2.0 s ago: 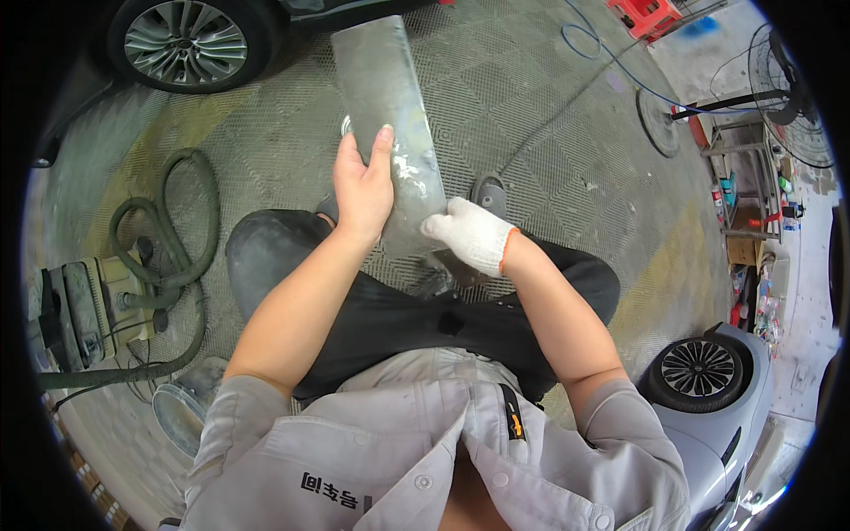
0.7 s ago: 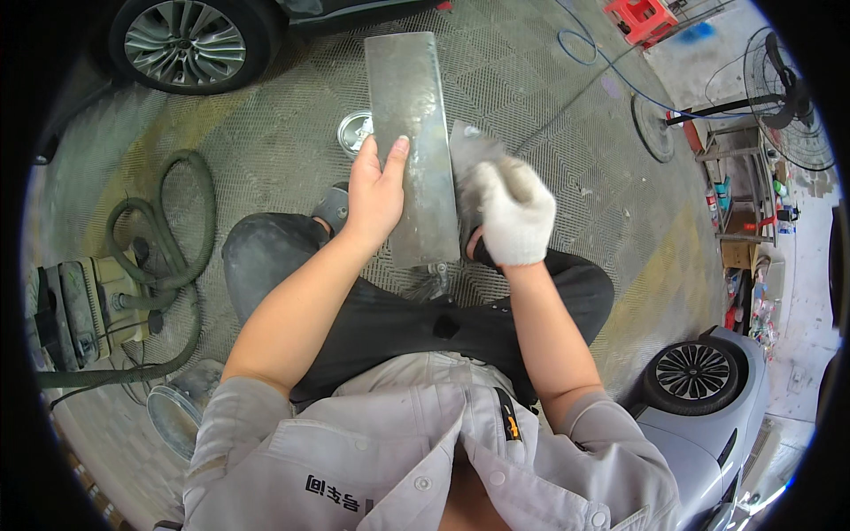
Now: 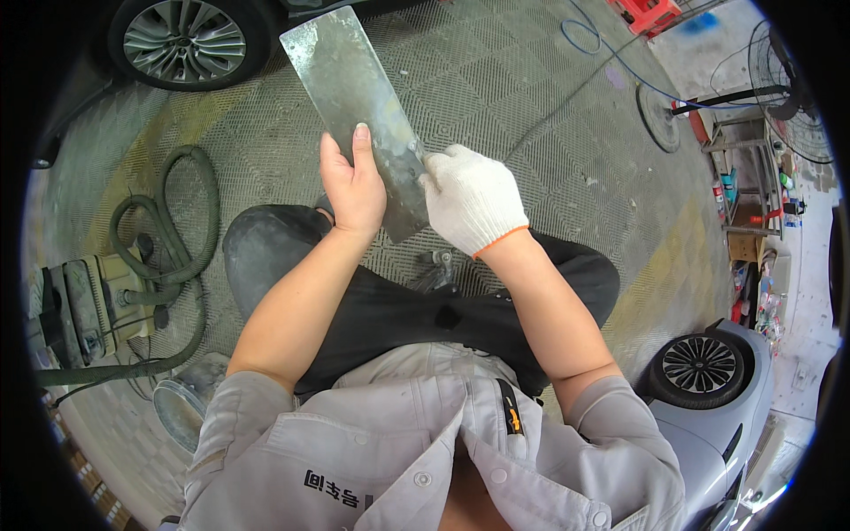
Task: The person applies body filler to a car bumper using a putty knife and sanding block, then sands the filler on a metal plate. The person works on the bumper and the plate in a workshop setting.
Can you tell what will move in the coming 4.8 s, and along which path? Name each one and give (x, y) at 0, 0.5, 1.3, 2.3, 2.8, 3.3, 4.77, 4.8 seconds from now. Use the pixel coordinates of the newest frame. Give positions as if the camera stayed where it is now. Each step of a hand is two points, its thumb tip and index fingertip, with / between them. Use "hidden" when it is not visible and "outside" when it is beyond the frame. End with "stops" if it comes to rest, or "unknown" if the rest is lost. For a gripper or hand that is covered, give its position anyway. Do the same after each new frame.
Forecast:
long rectangular metal plate: (364, 119) (368, 106) (390, 119) (372, 125) (384, 128) (386, 135) (382, 116) (378, 113)
small metal putty scraper: (428, 170) (440, 218) (453, 204) (454, 194) (440, 271) (450, 242) (447, 260) (456, 256)
left hand: (359, 126)/(361, 120) (361, 123)/(360, 116) (379, 124)/(381, 121) (352, 118)/(360, 119) (367, 118)/(374, 119) (369, 110)/(376, 115) (371, 110)/(369, 112) (367, 108)/(365, 109)
right hand: (428, 177)/(432, 170) (444, 187)/(450, 183) (436, 207)/(435, 206) (431, 204)/(433, 187) (417, 235)/(418, 239) (448, 230)/(440, 217) (428, 223)/(429, 229) (434, 220)/(430, 225)

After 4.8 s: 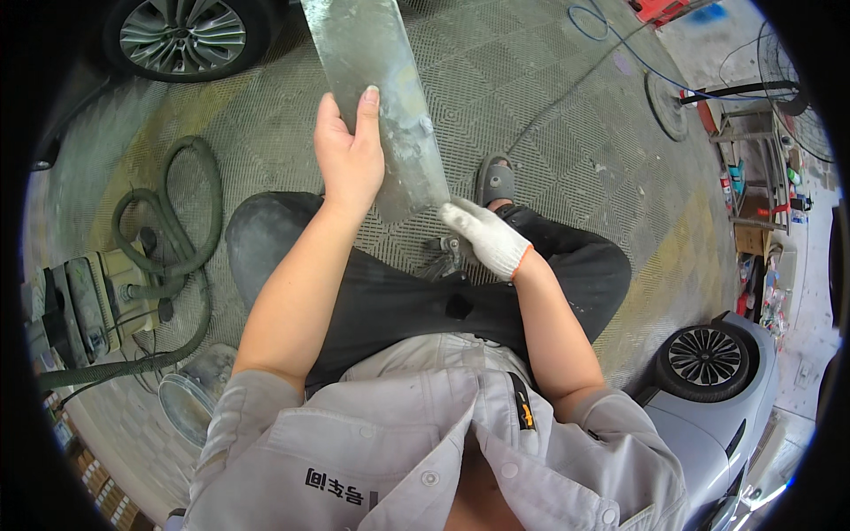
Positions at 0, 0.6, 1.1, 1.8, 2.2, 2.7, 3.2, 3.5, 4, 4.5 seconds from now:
long rectangular metal plate: (384, 96) (408, 100) (420, 117) (377, 99) (430, 109) (365, 93) (342, 58) (309, 4) (397, 45) (290, 48)
small metal putty scraper: (465, 243) (457, 196) (485, 141) (496, 181) (478, 133) (503, 110) (493, 88) (414, 91) (465, 41) (385, 128)
left hand: (372, 91)/(370, 93) (407, 115)/(400, 106) (409, 113)/(409, 112) (362, 96)/(365, 93) (417, 125)/(405, 117) (356, 85)/(348, 93) (336, 62)/(334, 55) (301, 12)/(301, 6) (374, 66)/(365, 58) (273, 45)/(284, 37)
right hand: (443, 206)/(438, 212) (462, 172)/(469, 160) (493, 133)/(501, 113) (503, 157)/(492, 151) (489, 101)/(483, 99) (513, 97)/(516, 93) (504, 67)/(492, 69) (420, 64)/(416, 63) (476, 16)/(460, 18) (374, 99)/(362, 105)

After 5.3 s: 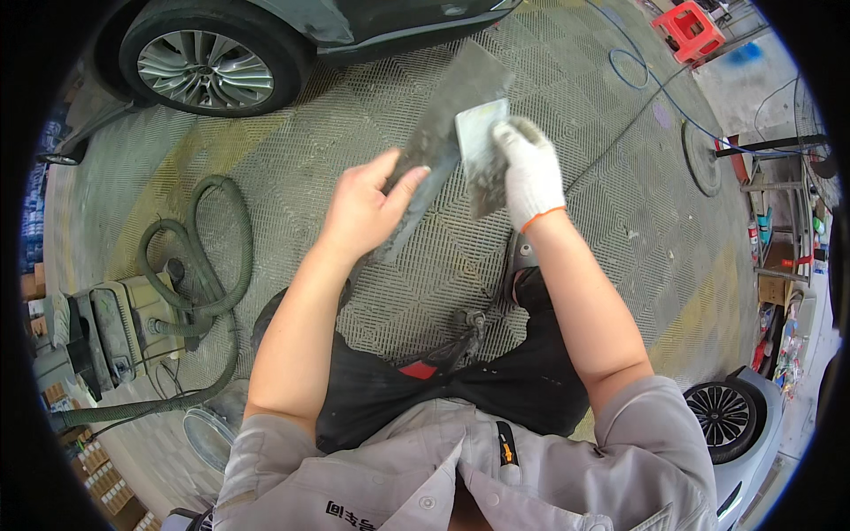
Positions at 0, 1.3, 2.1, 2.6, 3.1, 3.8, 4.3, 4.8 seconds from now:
long rectangular metal plate: (433, 150) (446, 188) (409, 207) (403, 200) (344, 120) (347, 128) (411, 137) (370, 134)
small metal putty scraper: (485, 155) (533, 153) (448, 191) (419, 208) (432, 236) (447, 224) (471, 203) (432, 228)
left hand: (421, 172)/(413, 159) (432, 163)/(439, 187) (420, 186)/(424, 209) (420, 162)/(429, 190) (320, 98)/(333, 100) (320, 109)/(337, 104) (398, 136)/(400, 130) (361, 117)/(363, 118)
right hand: (494, 126)/(487, 123) (543, 128)/(530, 122) (466, 167)/(466, 159) (431, 196)/(432, 189) (435, 205)/(433, 200) (449, 184)/(431, 187) (465, 164)/(442, 165) (436, 197)/(437, 184)

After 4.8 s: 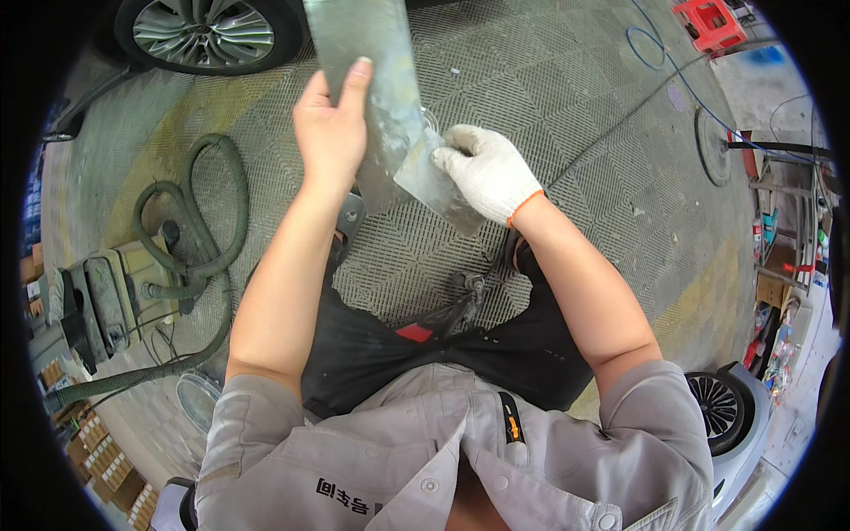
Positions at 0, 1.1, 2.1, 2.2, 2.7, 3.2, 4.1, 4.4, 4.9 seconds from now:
long rectangular metal plate: (375, 82) (398, 103) (456, 100) (445, 89) (394, 88) (460, 115) (370, 72) (449, 96) (399, 87)
small metal putty scraper: (436, 183) (448, 134) (517, 118) (532, 101) (452, 153) (518, 121) (447, 183) (485, 129) (469, 172)
left hand: (366, 64)/(368, 67) (382, 90)/(391, 92) (443, 116)/(429, 109) (434, 106)/(421, 102) (383, 71)/(389, 74) (444, 122)/(430, 117) (353, 57)/(362, 53) (440, 107)/(435, 101) (382, 67)/(397, 67)
right hand: (442, 150)/(443, 139) (446, 144)/(452, 139) (530, 85)/(521, 82) (545, 78)/(543, 74) (464, 155)/(461, 152) (534, 92)/(527, 89) (457, 141)/(458, 137) (505, 91)/(492, 92) (470, 124)/(451, 138)

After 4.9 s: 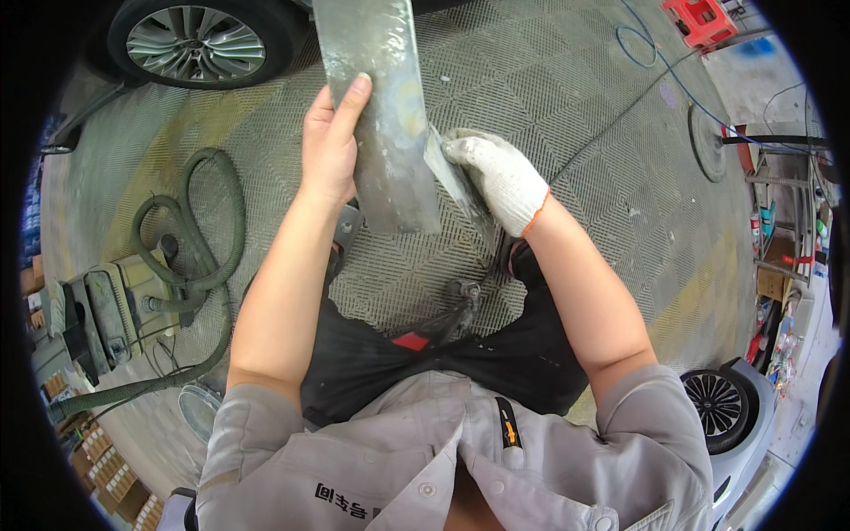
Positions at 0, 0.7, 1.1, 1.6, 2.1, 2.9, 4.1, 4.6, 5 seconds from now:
long rectangular metal plate: (382, 101) (329, 93) (411, 118) (356, 91) (449, 130) (411, 203) (379, 182) (411, 219) (403, 252)
small metal putty scraper: (456, 182) (430, 183) (454, 151) (458, 171) (523, 143) (517, 104) (425, 191) (532, 147) (510, 171)
left hand: (365, 81)/(381, 80) (300, 67)/(312, 66) (415, 114)/(410, 111) (336, 68)/(347, 67) (441, 128)/(435, 127) (440, 174)/(436, 205) (413, 145)/(428, 169) (424, 217)/(419, 239) (434, 242)/(430, 259)
right hand: (454, 134)/(436, 149) (428, 159)/(439, 147) (458, 113)/(459, 117) (462, 129)/(453, 130) (527, 97)/(506, 109) (508, 89)/(512, 82) (436, 155)/(432, 145) (544, 122)/(542, 118) (519, 149)/(526, 139)

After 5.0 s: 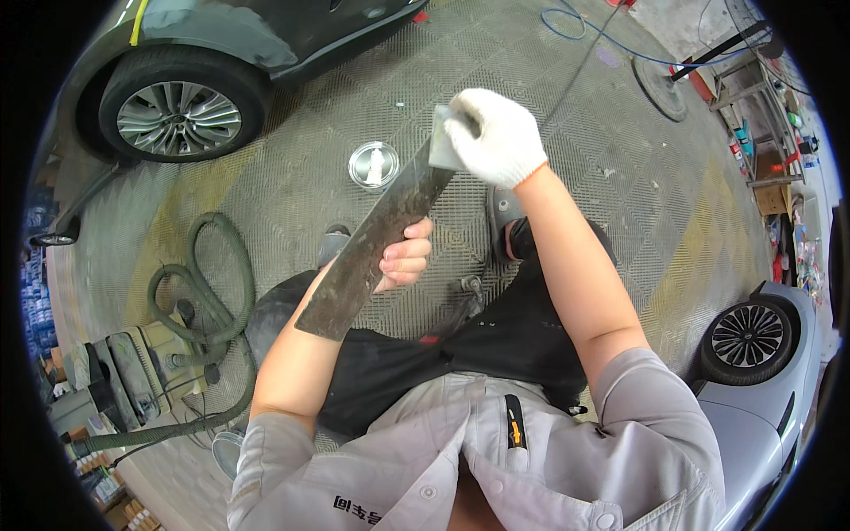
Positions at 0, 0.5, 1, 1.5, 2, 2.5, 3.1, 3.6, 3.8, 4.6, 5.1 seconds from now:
long rectangular metal plate: (381, 232) (374, 184) (338, 130) (301, 118) (368, 113) (360, 141) (347, 124) (351, 136) (353, 135) (350, 131) (373, 129)
small metal putty scraper: (450, 141) (396, 141) (409, 194) (413, 187) (420, 155) (415, 126) (426, 140) (422, 147) (424, 155) (428, 171) (420, 121)
left hand: (405, 218)/(405, 233) (350, 144)/(376, 159) (324, 124)/(338, 139) (273, 115)/(292, 112) (359, 124)/(361, 130) (339, 121)/(352, 127) (338, 116)/(342, 118) (332, 116)/(338, 117) (340, 118)/(345, 120) (342, 115)/(346, 117) (395, 132)/(379, 122)
right hand: (450, 120)/(456, 112) (388, 112)/(390, 105) (405, 162)/(408, 161) (403, 157)/(410, 159) (418, 117)/(419, 123) (423, 103)/(425, 102) (423, 123)/(422, 117) (409, 130)/(394, 121) (401, 150)/(391, 138) (425, 142)/(422, 130) (441, 99)/(440, 96)

